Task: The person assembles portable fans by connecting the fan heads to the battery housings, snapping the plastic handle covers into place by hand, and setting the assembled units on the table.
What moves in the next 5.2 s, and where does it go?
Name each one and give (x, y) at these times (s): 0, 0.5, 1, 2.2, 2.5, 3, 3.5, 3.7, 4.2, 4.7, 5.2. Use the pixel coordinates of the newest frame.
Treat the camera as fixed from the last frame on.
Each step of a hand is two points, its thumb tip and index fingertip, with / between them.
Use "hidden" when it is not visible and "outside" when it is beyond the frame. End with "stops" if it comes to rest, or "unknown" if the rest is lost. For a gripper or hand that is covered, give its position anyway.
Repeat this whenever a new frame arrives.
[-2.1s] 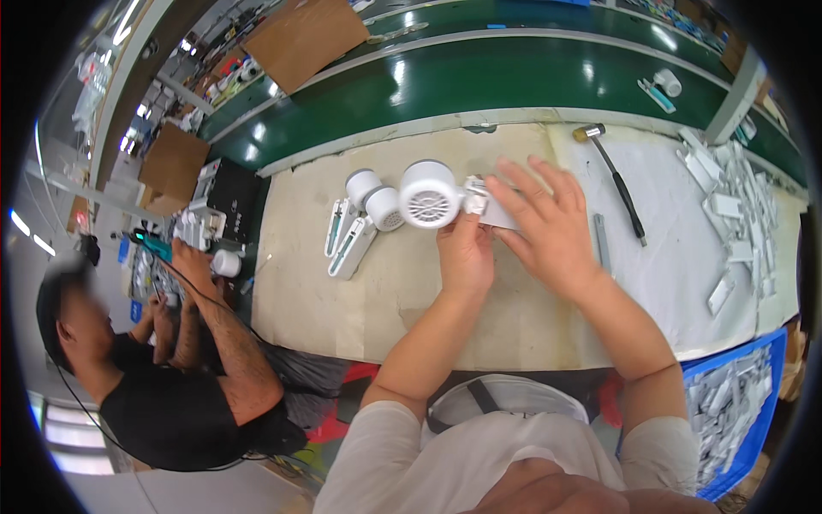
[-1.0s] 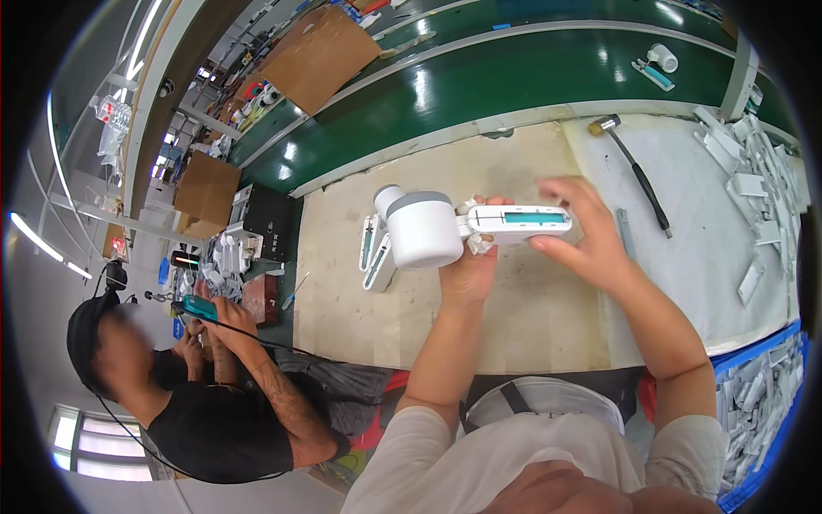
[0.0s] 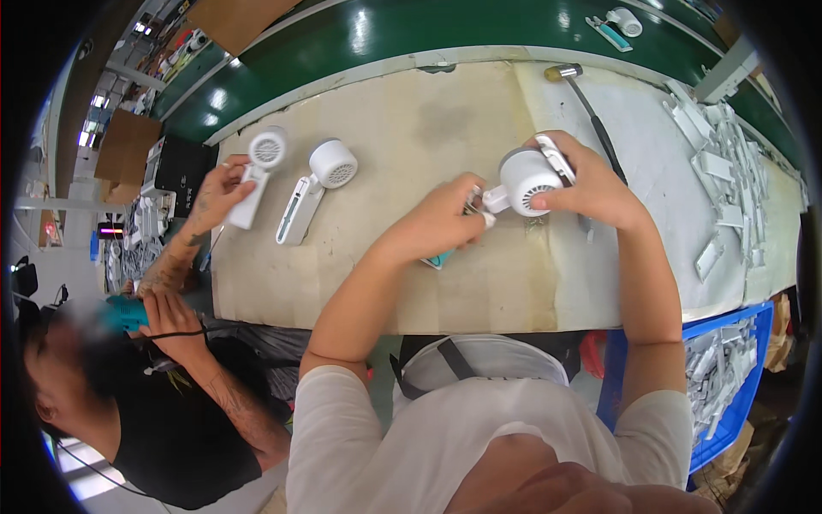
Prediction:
white portable fan with teal battery: (498, 199) (473, 181) (493, 191) (501, 195) (505, 193) (562, 183) (453, 151) (422, 147) (448, 157) (467, 171) (427, 168)
white plastic handle cover: (556, 158) (555, 179) (563, 166) (573, 173) (577, 174) (570, 156) (563, 141) (560, 135) (497, 181) (499, 177) (477, 188)
left hand: (488, 220)/(487, 199) (456, 185)/(459, 176) (470, 196)/(477, 193) (484, 222)/(480, 205) (484, 216)/(483, 202) (535, 225)/(528, 204) (465, 155)/(464, 141) (428, 147)/(436, 128) (459, 166)/(458, 135) (498, 183)/(472, 146) (422, 165)/(424, 136)
right hand: (538, 205)/(528, 147) (522, 183)/(518, 151) (535, 182)/(532, 134) (547, 211)/(534, 146) (550, 212)/(538, 144) (575, 200)/(563, 140) (587, 120)/(561, 96) (548, 155)/(543, 113) (508, 205)/(509, 134) (497, 200)/(508, 131) (499, 191)/(508, 191)

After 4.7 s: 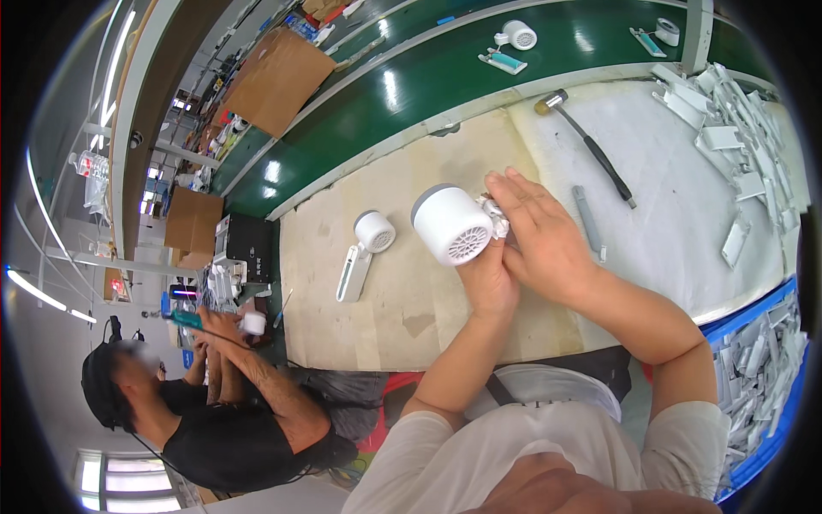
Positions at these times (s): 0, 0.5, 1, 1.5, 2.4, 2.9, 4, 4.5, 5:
white portable fan with teal battery: (473, 221) (437, 226) (423, 232) (446, 225) (437, 226) (448, 221) (299, 249) (299, 263) (299, 263)
white portable fan with teal battery: (510, 45) (510, 45) (510, 45) (510, 45) (510, 45) (510, 45) (510, 45) (437, 76) (426, 126)
white plastic handle cover: (498, 221) (482, 234) (475, 229) (486, 234) (475, 236) (474, 230) hidden hidden hidden
left hand: (501, 226)/(477, 198) (432, 224)/(433, 199) (434, 233)/(419, 205) (436, 226)/(441, 198) (426, 225)/(434, 199) (433, 215)/(446, 195) (306, 261)/(287, 253) (437, 218)/(436, 210) (387, 201)/(415, 193)
right hand: (505, 241)/(494, 180) (497, 233)/(512, 230) (503, 226)/(507, 224) (506, 245)/(536, 232) (496, 253)/(522, 239) (490, 266)/(515, 235) (488, 207)/(481, 195) (430, 104)/(435, 77) (440, 146)/(441, 119)

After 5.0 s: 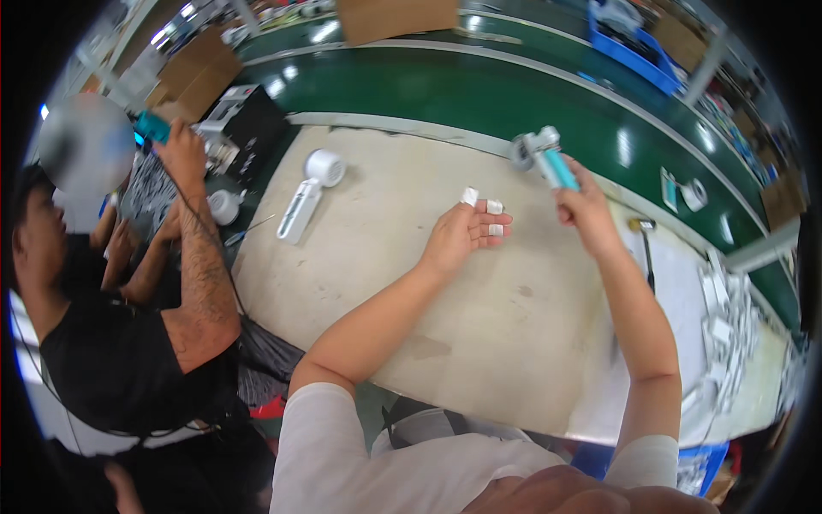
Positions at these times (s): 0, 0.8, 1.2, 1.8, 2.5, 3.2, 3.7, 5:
white portable fan with teal battery: (545, 157) (609, 335) (600, 329) (638, 345) (631, 301) (589, 271) (594, 286) (436, 196)
white plastic handle cover: hidden hidden hidden hidden (717, 378) (657, 300) (587, 291) hidden
left hand: (474, 198)/(497, 208) (576, 288)/(586, 293) (570, 318)/(573, 309) (557, 342)/(557, 317) (559, 269)/(565, 261) (551, 247)/(567, 233) (554, 272)/(566, 249) (421, 215)/(410, 192)
right hand: (558, 191)/(562, 163) (598, 336)/(616, 286) (624, 311)/(631, 289) (606, 354)/(609, 310) (711, 379)/(714, 388) (669, 294)/(650, 267) (578, 309)/(604, 265) (577, 228)/(577, 224)

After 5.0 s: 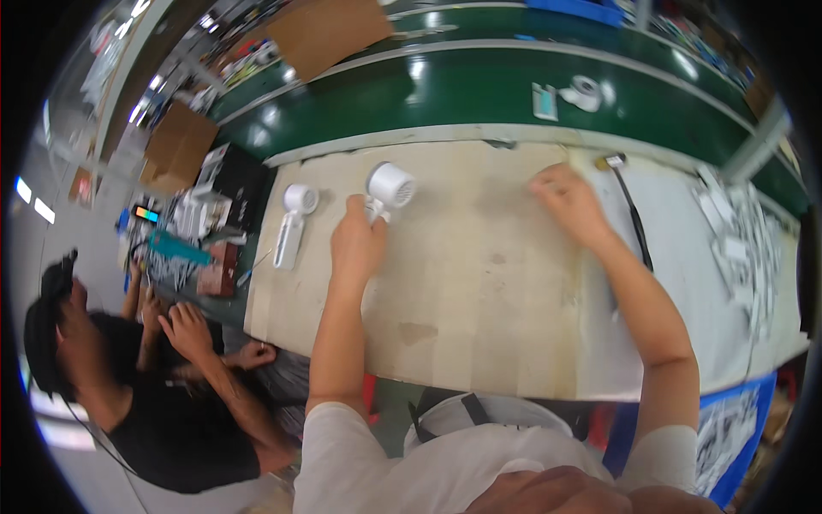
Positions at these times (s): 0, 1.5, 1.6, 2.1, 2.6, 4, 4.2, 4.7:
white portable fan with teal battery: (381, 199) (324, 220) stops
white portable fan with teal battery: (565, 98) (540, 235) (547, 248) (552, 263) (537, 261) (574, 281) (579, 277) (574, 284)
left hand: (391, 220)/(378, 202) (512, 213)/(528, 212) (526, 233)/(544, 237) (524, 263)/(530, 258) (517, 278)/(517, 267) (546, 314)/(544, 294) (556, 312)/(554, 295) (565, 302)/(571, 298)
right hand: (538, 190)/(540, 187) (562, 272)/(580, 201) (544, 287)/(559, 209) (593, 255)/(578, 213) (584, 258)/(563, 221) (585, 305)/(566, 257) (590, 298)/(571, 253) (592, 260)/(578, 226)

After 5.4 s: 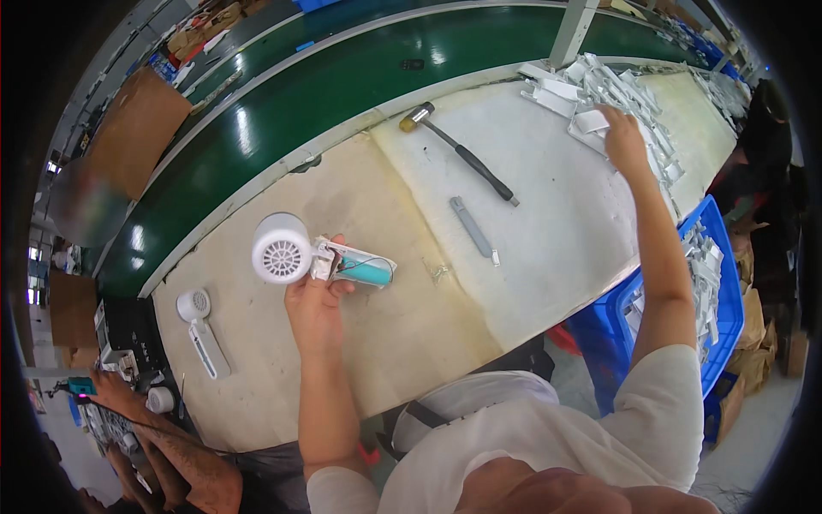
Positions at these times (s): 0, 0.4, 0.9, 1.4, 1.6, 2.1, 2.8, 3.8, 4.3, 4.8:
white portable fan with teal battery: (319, 260) (310, 255) (242, 275) (254, 268) (271, 266) (278, 273) (280, 272) (268, 305) (229, 314) (211, 333)
white plastic handle cover: (592, 122) (527, 170) (404, 264) (378, 275) (347, 270) (327, 285) (326, 252) (324, 287) hidden hidden
left hand: (320, 263)/(319, 239) (320, 246)/(325, 235) (252, 265)/(254, 249) (258, 270)/(257, 246) (275, 269)/(274, 243) (291, 275)/(277, 247) (291, 274)/(279, 246) (276, 307)/(265, 271) (239, 321)/(222, 320) (334, 418)/(326, 390)
right hand: (611, 130)/(595, 106) (611, 115)/(594, 96) (440, 259)/(410, 279) (395, 294)/(373, 254) (372, 284)/(331, 248) (352, 292)/(301, 263) (358, 254)/(310, 221) (347, 291)/(365, 260) (361, 278)/(345, 265) (382, 353)/(392, 353)

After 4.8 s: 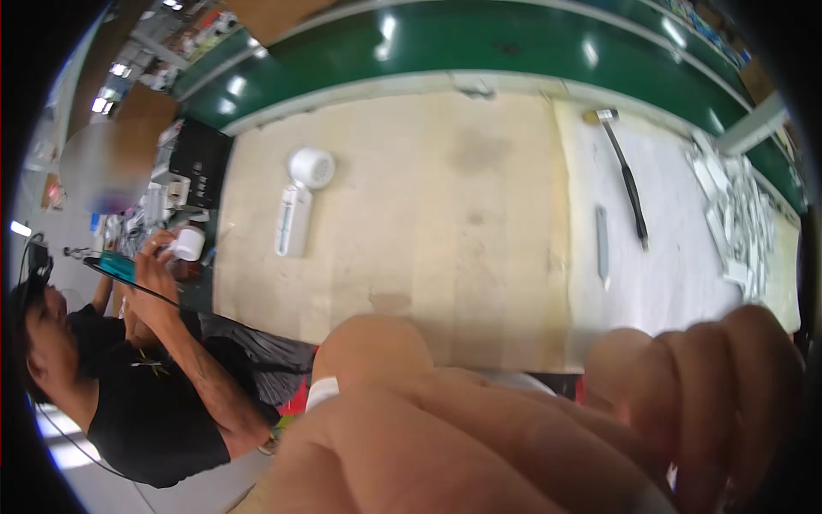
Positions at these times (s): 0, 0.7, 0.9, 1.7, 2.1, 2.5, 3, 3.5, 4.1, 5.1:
left hand: (482, 386)/(518, 355) (540, 473)/(575, 457) (502, 493)/(544, 483) outside outside unknown
right hand: (571, 335)/(577, 340) (635, 381)/(629, 386) (653, 393)/(643, 402) (697, 444)/(679, 467) (725, 461)/(702, 490) (729, 493)/outside unknown

